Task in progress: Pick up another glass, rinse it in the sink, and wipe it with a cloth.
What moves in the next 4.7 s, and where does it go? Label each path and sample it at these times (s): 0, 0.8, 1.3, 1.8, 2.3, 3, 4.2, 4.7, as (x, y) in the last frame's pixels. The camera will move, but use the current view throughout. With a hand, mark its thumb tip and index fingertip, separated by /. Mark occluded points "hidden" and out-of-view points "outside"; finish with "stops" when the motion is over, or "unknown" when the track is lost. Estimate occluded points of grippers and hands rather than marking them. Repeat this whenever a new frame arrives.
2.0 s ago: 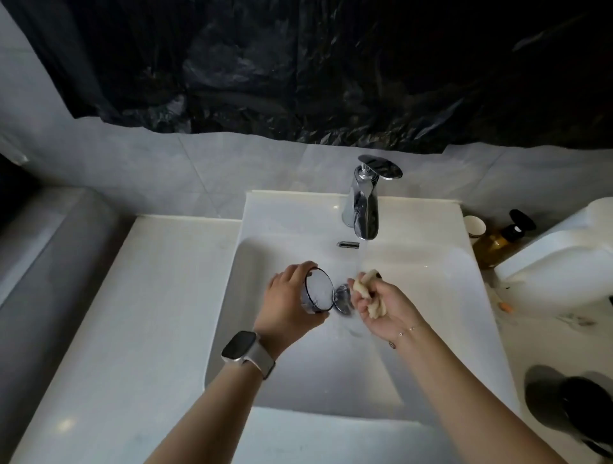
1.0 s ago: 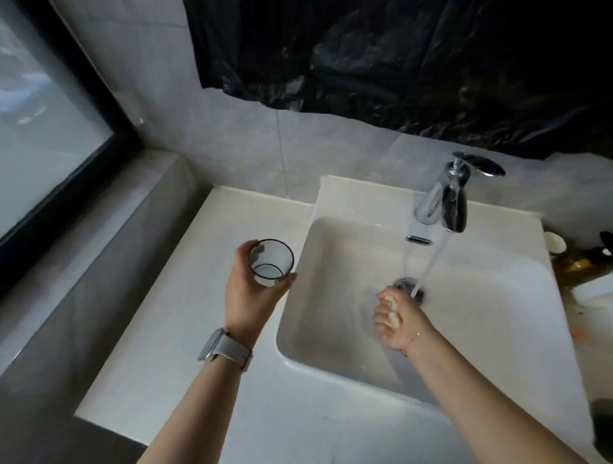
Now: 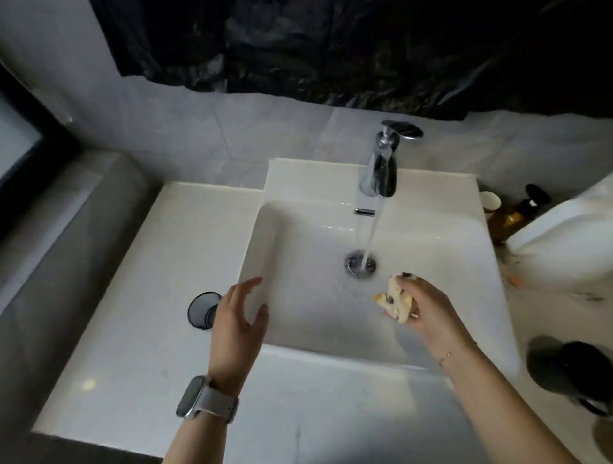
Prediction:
clear iridescent glass: hidden outside outside outside (386, 257) (383, 245) (360, 244) (358, 240)
cream spotted cloth: (397, 298) outside outside outside (462, 272) (425, 235) (414, 232) (412, 240)
left hand: (264, 307)/(262, 280) outside outside outside (412, 272)/(380, 238) (377, 213)/(402, 239) (349, 229)/(367, 244) (360, 218)/(346, 223)
right hand: (395, 281)/(392, 291) outside outside outside (459, 263)/(455, 258) (421, 224)/(418, 223) (412, 218)/(398, 215) (414, 232)/(430, 236)

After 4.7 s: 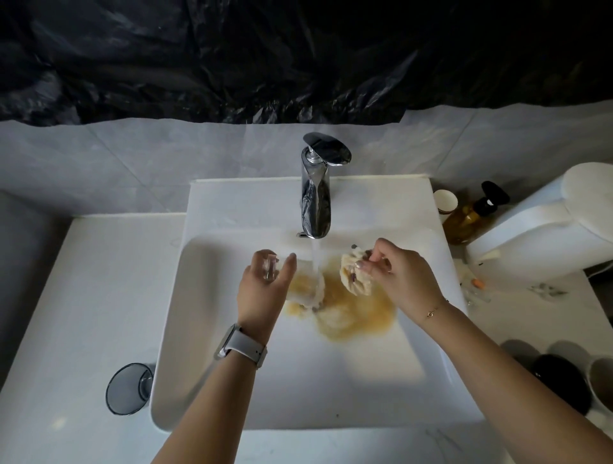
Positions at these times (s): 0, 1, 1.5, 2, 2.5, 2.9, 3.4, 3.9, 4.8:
clear iridescent glass: (295, 280) (303, 279) (311, 282) (311, 283) (301, 284) (309, 280) (311, 280) (298, 289) (301, 274)
cream spotted cloth: (356, 273) (327, 268) (333, 270) (320, 256) (325, 273) (329, 269) (331, 272) (317, 269) (339, 269)
left hand: (293, 254)/(280, 259) (296, 256)/(320, 270) (303, 259)/(331, 270) (304, 256)/(324, 277) (290, 256)/(305, 276) (298, 254)/(316, 274) (289, 242)/(309, 262) (281, 251)/(301, 267) (276, 255)/(298, 269)
right hand: (359, 263)/(376, 266) (339, 250)/(347, 263) (331, 278)/(333, 260) (316, 276)/(318, 272) (306, 280)/(318, 271) (315, 275)/(311, 275) (315, 276)/(311, 273) (306, 282)/(306, 273) (325, 269)/(329, 289)

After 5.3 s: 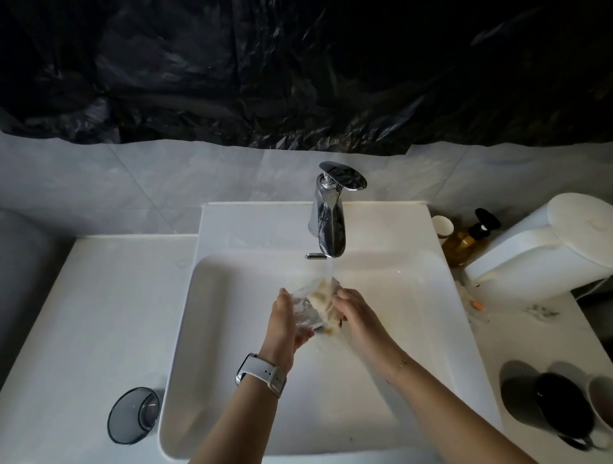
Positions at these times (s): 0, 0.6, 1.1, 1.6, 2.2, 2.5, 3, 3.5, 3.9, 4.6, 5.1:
clear iridescent glass: (310, 306) (309, 307) (310, 303) (308, 301) (316, 297) (304, 300) (304, 300) (307, 293) (309, 295) (312, 289) (312, 290)
cream spotted cloth: (327, 305) (328, 298) (330, 295) (329, 305) (335, 294) (328, 289) (328, 290) (328, 283) (327, 295) (329, 290) (332, 290)
left hand: (284, 288)/(312, 302) (287, 281)/(302, 293) (293, 276)/(309, 293) (298, 279)/(306, 289) (303, 268)/(311, 280) (295, 271)/(321, 299) (296, 272)/(315, 292) (299, 265)/(324, 282) (297, 269)/(308, 276) (297, 262)/(307, 275) (304, 270)/(308, 276)
right hand: (327, 297)/(326, 316) (309, 304)/(311, 300) (310, 299)/(304, 296) (312, 272)/(309, 285) (319, 280)/(325, 287) (306, 281)/(312, 295) (312, 278)/(316, 294) (311, 273)/(313, 286) (311, 271)/(314, 284) (314, 273)/(319, 283) (317, 269)/(319, 281)

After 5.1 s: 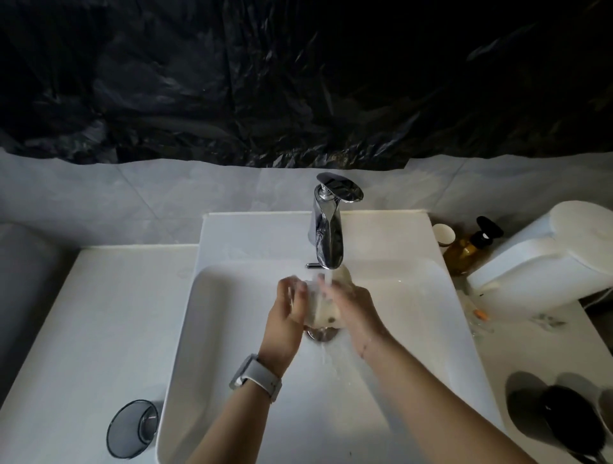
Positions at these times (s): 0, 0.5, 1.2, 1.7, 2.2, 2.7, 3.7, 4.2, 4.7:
clear iridescent glass: (311, 301) (301, 308) (336, 303) (329, 306) (313, 300) (318, 307) (321, 305) (323, 317) (322, 322)
cream spotted cloth: (331, 301) (321, 304) (387, 309) (351, 284) (337, 324) (363, 342) (350, 327) (318, 300) (317, 298)
left hand: (303, 281)/(307, 287) (282, 280)/(298, 296) (335, 303)/(346, 308) (320, 295)/(337, 303) (298, 269)/(316, 290) (334, 293)/(328, 290) (300, 290)/(320, 309) (304, 294)/(324, 311) (300, 304)/(326, 308)
right hand: (316, 280)/(319, 292) (304, 285)/(309, 305) (406, 286)/(383, 287) (344, 294)/(344, 268) (328, 307)/(329, 305) (347, 330)/(359, 315) (330, 290)/(331, 301) (326, 301)/(321, 288) (312, 306)/(313, 296)

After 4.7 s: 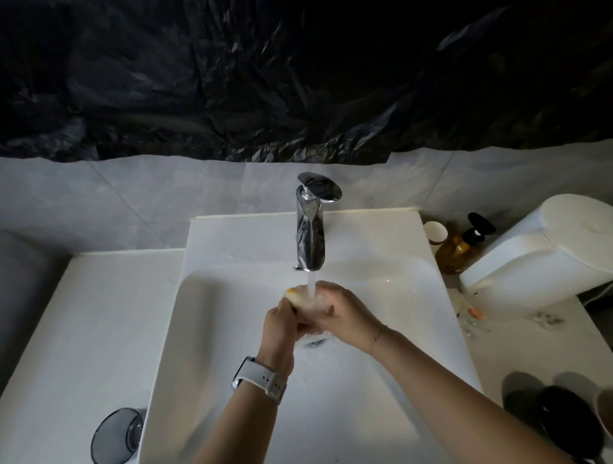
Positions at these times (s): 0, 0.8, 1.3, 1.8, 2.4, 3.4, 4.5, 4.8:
clear iridescent glass: (309, 323) (307, 331) (294, 324) (289, 305) (292, 312) (310, 312) (302, 306) (312, 306)
cream spotted cloth: (304, 299) (302, 295) (297, 279) (321, 314) (318, 314) (320, 354) (341, 330) (351, 297)
left hand: (287, 306)/(313, 309) (288, 312)/(305, 323) (273, 315)/(274, 313) (270, 306)/(271, 306) (268, 310)/(273, 309) (332, 339)/(313, 298) (282, 294)/(314, 301) (303, 298)/(321, 299)
right hand: (297, 307)/(300, 297) (296, 302)/(286, 301) (298, 277)/(298, 278) (323, 303)/(316, 307) (317, 291)/(310, 282) (331, 298)/(301, 311) (323, 298)/(340, 319) (347, 281)/(346, 275)

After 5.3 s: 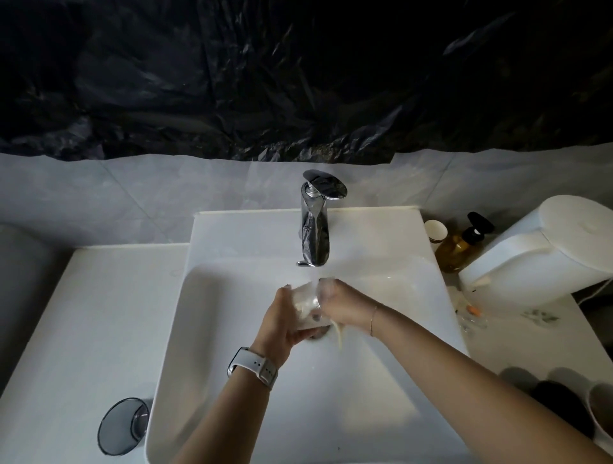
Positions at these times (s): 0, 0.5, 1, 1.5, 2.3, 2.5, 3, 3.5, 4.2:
clear iridescent glass: (309, 305) (297, 309) (306, 307) (279, 309) (312, 304) (309, 296) (312, 310) (310, 305) (314, 311)
cream spotted cloth: (326, 312) (338, 315) (371, 331) (317, 324) (322, 292) (308, 292) (314, 309) (329, 305) (349, 287)
left hand: (292, 287)/(317, 295) (282, 278)/(287, 290) (301, 282)/(298, 282) (260, 297)/(275, 304) (304, 286)/(316, 294) (300, 286)/(311, 292) (296, 286)/(321, 298) (296, 287)/(312, 295) (301, 312)/(313, 307)
right hand: (311, 309)/(311, 312) (340, 306)/(322, 307) (358, 313)/(364, 313) (311, 278)/(319, 289) (319, 303)/(313, 271) (321, 295)/(321, 275) (314, 320)/(297, 313) (322, 291)/(333, 297) (338, 277)/(341, 269)

